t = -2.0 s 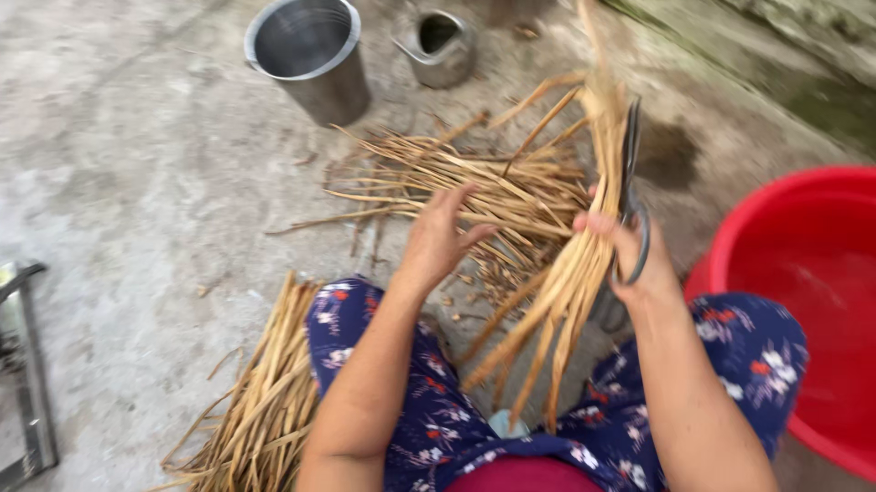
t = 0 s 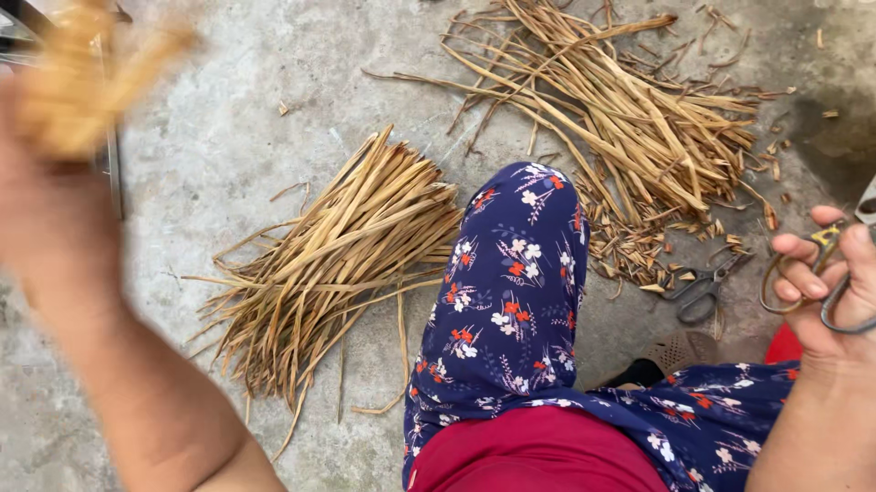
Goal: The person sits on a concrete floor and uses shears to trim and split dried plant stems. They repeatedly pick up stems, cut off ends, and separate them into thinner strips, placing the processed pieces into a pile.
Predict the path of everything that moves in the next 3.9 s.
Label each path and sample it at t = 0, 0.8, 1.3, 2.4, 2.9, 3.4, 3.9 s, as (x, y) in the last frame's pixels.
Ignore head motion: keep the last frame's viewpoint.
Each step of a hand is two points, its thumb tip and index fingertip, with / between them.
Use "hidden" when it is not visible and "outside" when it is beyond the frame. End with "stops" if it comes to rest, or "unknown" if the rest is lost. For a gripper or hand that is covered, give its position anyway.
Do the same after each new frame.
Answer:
large metal shears: (842, 253) outside outside outside outside outside (825, 204)
bundle of dried stems: (79, 96) (346, 217) hidden hidden hidden hidden hidden
bundle of dried stems: hidden hidden (565, 129) (574, 137) (582, 85) (624, 36) (725, 183)
left hand: (58, 137)/(55, 105) (399, 169)/(365, 133) (561, 169)/(588, 140) (590, 150)/(590, 139) (608, 117)/(643, 85) (650, 49)/(671, 21) (709, 221)/(725, 195)
right hand: (861, 239)/(827, 233) outside outside outside outside (850, 206)/(847, 188) (823, 173)/(819, 139)

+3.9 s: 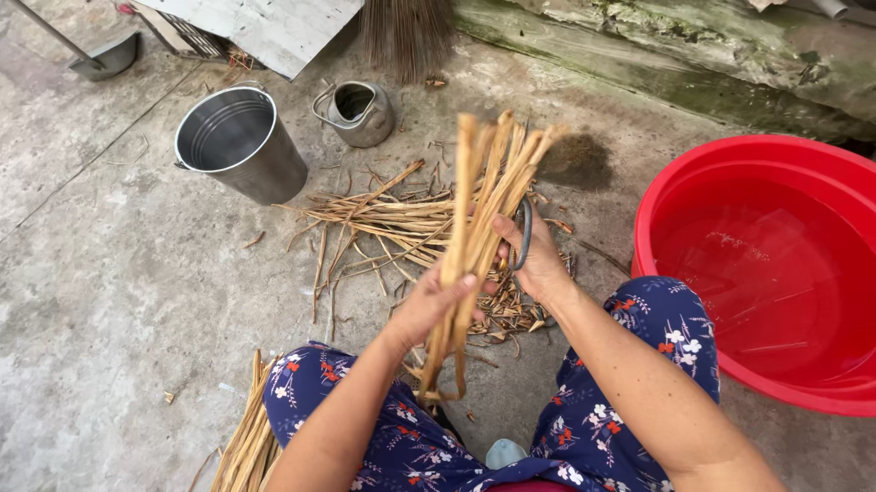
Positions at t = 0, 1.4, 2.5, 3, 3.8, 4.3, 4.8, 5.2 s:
large metal shears: (523, 230) (537, 187) (524, 211) (533, 215) (493, 264) (503, 260) (506, 258) (534, 234)
bundle of dried stems: (468, 253) (490, 247) (472, 277) (462, 274) (452, 267) (456, 269) (472, 274) (478, 280)
left hand: (475, 282)/(480, 256) (505, 277)/(507, 258) (498, 278)/(506, 265) (480, 269)/(481, 258) (466, 256)/(468, 249) (470, 259)/(473, 252) (496, 276)/(489, 257) (499, 287)/(495, 265)
right hand: (496, 221)/(494, 198) (512, 220)/(519, 177) (491, 254)/(511, 199) (507, 241)/(517, 197) (474, 301)/(487, 246) (485, 287)/(498, 249) (479, 282)/(494, 242) (507, 260)/(513, 228)

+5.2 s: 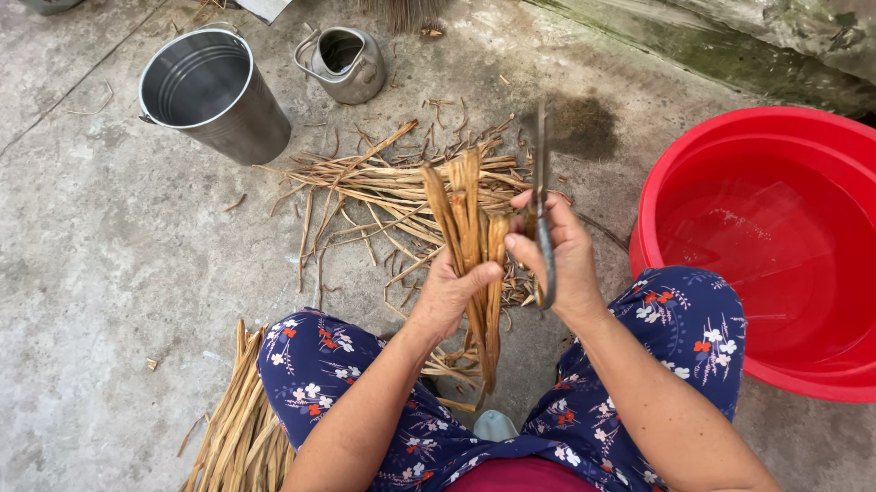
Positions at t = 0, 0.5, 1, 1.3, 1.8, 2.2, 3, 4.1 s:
large metal shears: (539, 212) (547, 203) (561, 198) (557, 199) (548, 207) (496, 257) (497, 255) (539, 222)
bundle of dried stems: (475, 260) (464, 258) (471, 262) (468, 263) (462, 259) (447, 256) (454, 255) (485, 269)
left hand: (498, 268)/(493, 243) (496, 259)/(489, 245) (498, 261)/(499, 250) (494, 259)/(499, 251) (490, 262)/(485, 249) (464, 245)/(459, 235) (475, 244)/(470, 235) (516, 276)/(508, 239)
right hand: (508, 240)/(516, 204) (507, 238)/(525, 196) (518, 226)/(531, 191) (514, 239)/(523, 197) (508, 237)/(517, 201) (471, 287)/(497, 231) (471, 275)/(489, 234) (499, 245)/(520, 212)

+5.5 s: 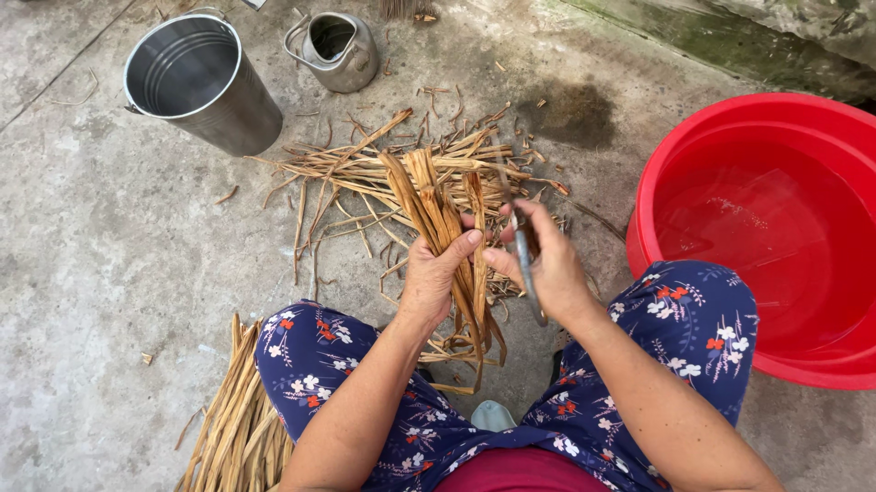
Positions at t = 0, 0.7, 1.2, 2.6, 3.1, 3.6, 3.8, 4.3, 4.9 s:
large metal shears: (519, 235) (499, 241) (543, 228) (499, 243) (497, 245) (514, 229) (537, 221) (528, 220) (561, 194)
bundle of dried stems: (453, 249) (450, 248) (463, 253) (446, 248) (445, 248) (451, 249) (460, 252) (482, 254) (491, 260)
left hand: (474, 235)/(472, 221) (472, 234)/(469, 221) (483, 242)/(483, 230) (470, 233)/(456, 222) (470, 233)/(464, 224) (477, 236)/(471, 223) (486, 241)/(485, 217) (504, 263)/(513, 234) (508, 258)/(516, 229)
right hand: (485, 254)/(508, 207) (474, 265)/(498, 229) (502, 242)/(518, 213) (473, 267)/(501, 213) (470, 267)/(490, 227) (488, 249)/(497, 230) (498, 238)/(511, 209) (497, 238)/(512, 206) (520, 216)/(535, 183)

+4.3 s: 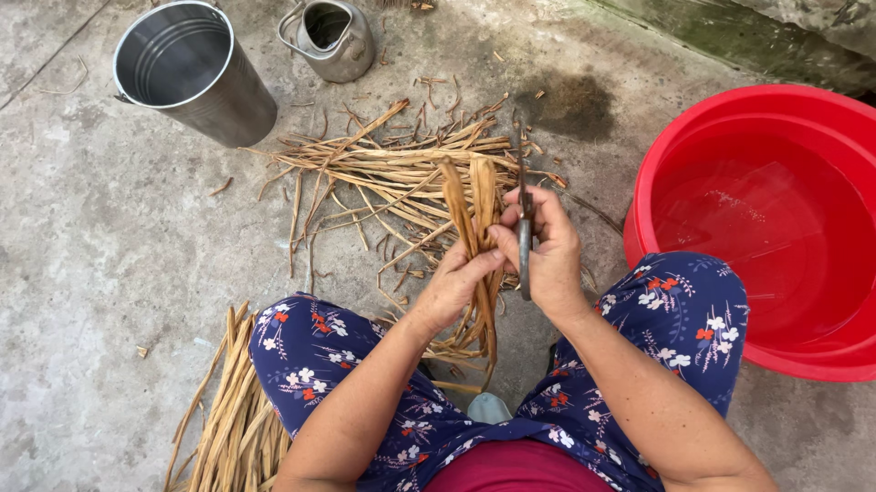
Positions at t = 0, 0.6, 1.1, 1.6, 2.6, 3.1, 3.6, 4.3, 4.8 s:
large metal shears: (524, 212) (558, 186) (562, 187) (569, 186) (555, 194) (501, 233) (515, 223) (553, 217) (530, 216)
bundle of dried stems: (478, 246) (487, 252) (471, 249) (476, 256) (454, 241) (450, 246) (456, 246) (459, 245) (472, 250)
left hand: (500, 255)/(509, 226) (504, 250)/(512, 221) (487, 243)/(489, 233) (503, 272)/(504, 259) (479, 232)/(482, 222) (469, 228)/(473, 219) (480, 232)/(485, 225) (485, 236)/(486, 219) (509, 249)/(508, 227)
right hand: (493, 230)/(508, 198) (517, 208)/(532, 174) (513, 215)/(528, 178) (523, 215)/(538, 169) (509, 220)/(529, 184) (471, 256)/(489, 218) (486, 241)/(494, 222) (503, 232)/(521, 202) (491, 233)/(504, 198)

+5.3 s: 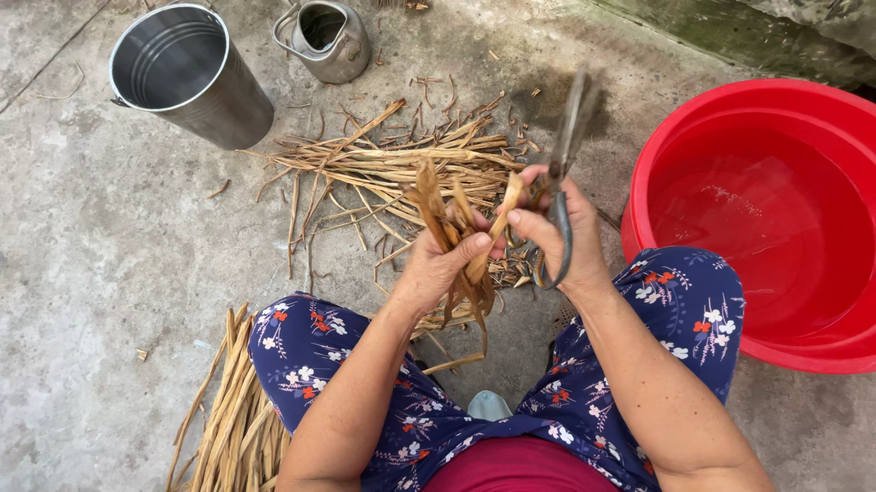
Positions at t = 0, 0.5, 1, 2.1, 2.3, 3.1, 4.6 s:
large metal shears: (557, 184) (526, 211) (562, 179) (573, 180) (568, 188) (487, 234) (523, 223)
bundle of dried stems: (463, 243) (470, 243) (468, 242) (463, 243) (465, 244) (436, 231) (460, 235)
left hand: (485, 238)/(488, 227) (497, 236)/(489, 218) (480, 230)/(482, 220) (493, 245)/(491, 228) (498, 247)/(494, 234) (462, 219)/(456, 209) (480, 222)/(469, 204)
right hand: (513, 215)/(520, 180) (488, 230)/(510, 190) (516, 215)/(525, 179) (527, 210)/(535, 172) (520, 208)/(532, 172) (457, 260)/(490, 212) (486, 238)/(497, 210)

